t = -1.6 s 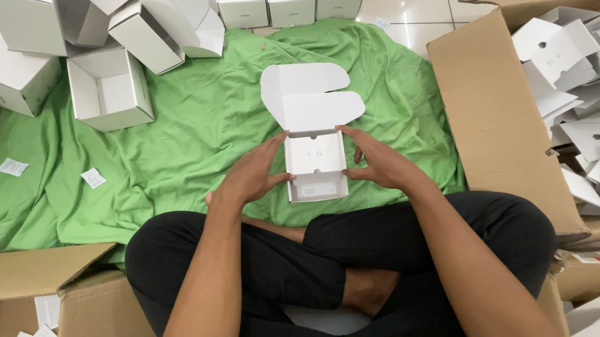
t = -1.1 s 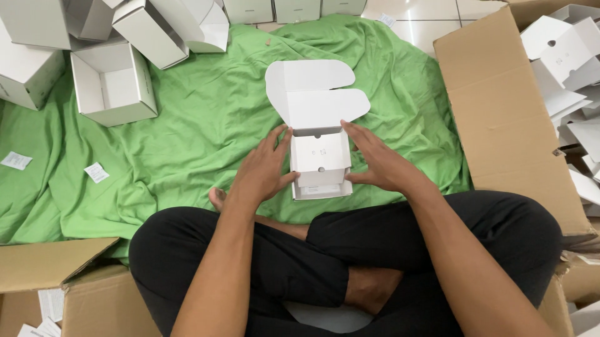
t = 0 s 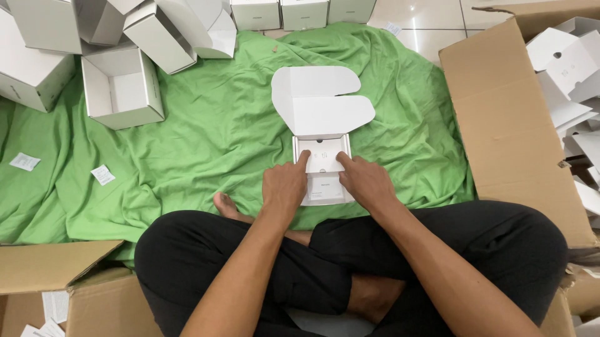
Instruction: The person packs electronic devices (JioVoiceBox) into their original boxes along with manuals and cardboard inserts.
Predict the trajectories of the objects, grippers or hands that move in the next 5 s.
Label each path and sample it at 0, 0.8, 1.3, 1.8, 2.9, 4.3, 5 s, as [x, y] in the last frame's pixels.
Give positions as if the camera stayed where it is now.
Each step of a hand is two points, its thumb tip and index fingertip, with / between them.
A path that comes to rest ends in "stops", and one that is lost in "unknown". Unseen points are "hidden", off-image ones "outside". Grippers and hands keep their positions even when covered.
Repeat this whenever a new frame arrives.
white JioVoiceBox box: [322, 154] [322, 155] [323, 151] [330, 168] [327, 168] [320, 158] [320, 157]
left hand: [299, 174]/[305, 148] [314, 146]/[281, 125] [270, 121]/[292, 134] [279, 128]/[295, 136] [298, 144]/[291, 125] [302, 194]/[275, 160] [302, 169]/[293, 171]
right hand: [341, 175]/[342, 159] [370, 122]/[355, 121] [370, 128]/[360, 135] [372, 138]/[355, 130] [363, 146]/[349, 133] [343, 191]/[363, 161] [346, 176]/[348, 164]

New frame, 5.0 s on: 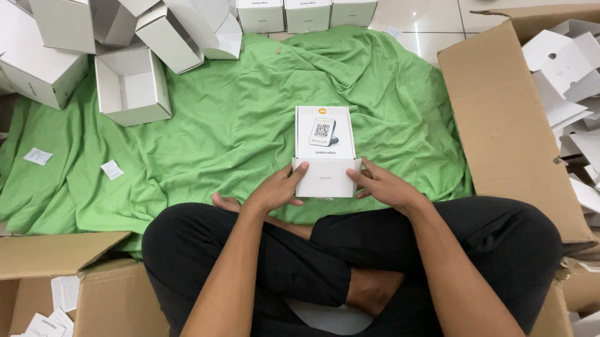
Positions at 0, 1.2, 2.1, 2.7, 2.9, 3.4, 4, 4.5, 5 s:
white JioVoiceBox box: [324, 152] [325, 157] [328, 142] [328, 157] [327, 155] [324, 149] [324, 111] [270, 48] outside
left hand: [306, 163]/[297, 166] [313, 177]/[296, 182] [309, 162]/[293, 154] [313, 196]/[301, 164] [307, 189]/[298, 161] [312, 168]/[294, 155] [299, 140]/[284, 119] [245, 66]/[246, 64] outside
right hand: [349, 170]/[352, 160] [347, 174]/[348, 175] [352, 162]/[360, 154] [347, 194]/[353, 160] [346, 190]/[352, 159] [348, 166]/[349, 147] [352, 145]/[356, 126] [310, 204]/[323, 178] [307, 204]/[317, 175]

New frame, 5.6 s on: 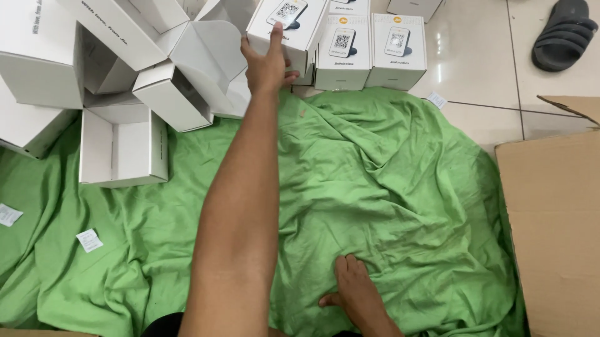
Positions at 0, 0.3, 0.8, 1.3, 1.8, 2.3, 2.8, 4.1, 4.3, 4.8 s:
left hand: [282, 30]/[239, 39] [284, 38]/[262, 47] [277, 34]/[260, 44] [329, 148]/[315, 144] [322, 310]/[321, 266] outside/[316, 314] [319, 336]/[310, 320] outside/[304, 330] [319, 319]/[316, 316] [332, 317]/[324, 308]
right hand: [322, 307]/[338, 270] [321, 308]/[337, 273] [320, 308]/[336, 271] [319, 306]/[337, 274] [336, 283]/[338, 275] [334, 306]/[338, 296] [330, 320]/[332, 313] [330, 318]/[322, 312] [328, 314]/[325, 309] [337, 306]/[339, 300]

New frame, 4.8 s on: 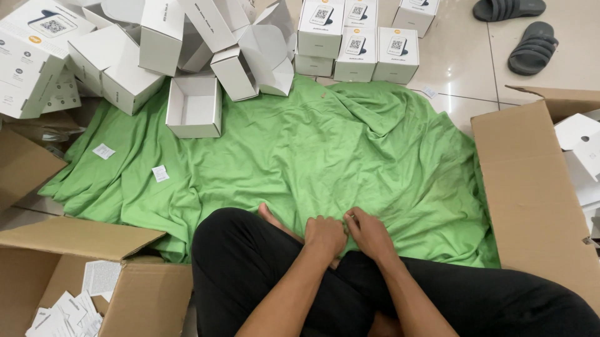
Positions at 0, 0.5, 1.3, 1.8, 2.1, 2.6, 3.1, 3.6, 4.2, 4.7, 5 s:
white JioVoiceBox box: [194, 106] [194, 106] [194, 106] [194, 106] [196, 103] [180, 116] [115, 129] [217, 134] [370, 183] [365, 184] [364, 184]
left hand: [341, 235]/[335, 231] [349, 213]/[342, 204] [334, 185]/[322, 165] [221, 144]/[205, 121] [199, 134]/[199, 120] [170, 126]/[168, 120] [78, 133]/[71, 125] [233, 176]/[236, 162] [370, 211]/[361, 195] [344, 205]/[339, 190] [344, 206]/[339, 191]
right hand: [345, 220]/[347, 220] [352, 212]/[354, 202] [360, 197]/[367, 179] [347, 204]/[353, 184] [347, 206]/[354, 186] [342, 207]/[348, 190] [343, 212]/[346, 195] [361, 204]/[358, 193] [388, 213]/[397, 195] [384, 209]/[388, 190] [382, 207]/[388, 188]

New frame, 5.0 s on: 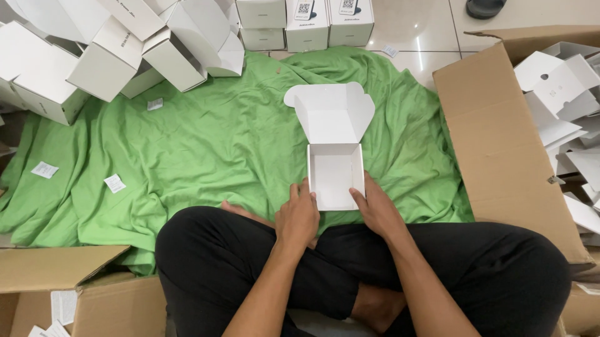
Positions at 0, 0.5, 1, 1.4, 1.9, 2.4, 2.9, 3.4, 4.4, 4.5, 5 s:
Jio warranty card: [64, 305] [64, 305] [64, 305] [64, 305] [64, 305] [60, 312] outside [77, 314] [82, 309] [83, 309] [88, 294]
manual with QR code picture: hidden hidden [60, 335] [60, 335] [60, 335] [60, 335] [60, 335] [60, 335] [71, 325] [66, 328] outside
left hand: [313, 194]/[306, 179] [294, 191]/[288, 176] [179, 277]/[161, 244] outside outside [65, 324]/[14, 335] outside outside outside/[32, 334] outside/[29, 331] outside
right hand: [353, 189]/[358, 168] [345, 186]/[350, 161] [229, 224]/[223, 186] [76, 334]/[40, 297] outside/[28, 334] outside/[39, 322] [60, 335]/[59, 317] [76, 314]/[75, 314] [76, 309]/[81, 305] [76, 309]/[80, 305] [90, 292]/[86, 276]

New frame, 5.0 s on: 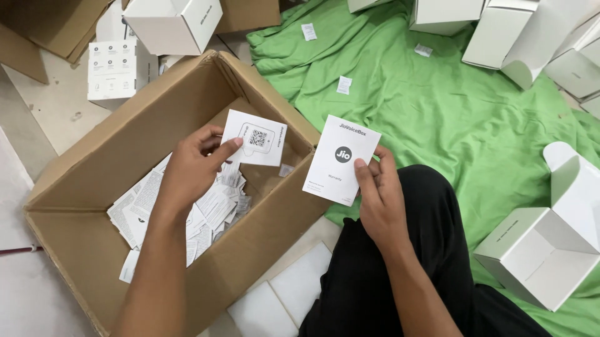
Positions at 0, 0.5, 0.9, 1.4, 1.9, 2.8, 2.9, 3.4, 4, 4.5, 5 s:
Jio warranty card: [341, 160] [478, 242] [592, 315] outside [589, 307] [579, 299] [579, 294] [580, 289] [560, 277] stops
manual with QR code picture: [255, 139] [424, 197] [583, 278] outside [596, 307] [596, 271] [594, 268] outside [588, 262] hidden hidden
left hand: [239, 141]/[238, 140] [416, 233]/[410, 215] [592, 318]/[570, 296] outside/[596, 296] outside/[596, 308] outside/[590, 291] [599, 289]/[590, 287] outside/[598, 267] [569, 276]/[577, 257] outside outside
right hand: [360, 164]/[358, 149] [522, 260]/[517, 235] outside outside outside outside outside outside [599, 314]/outside outside outside

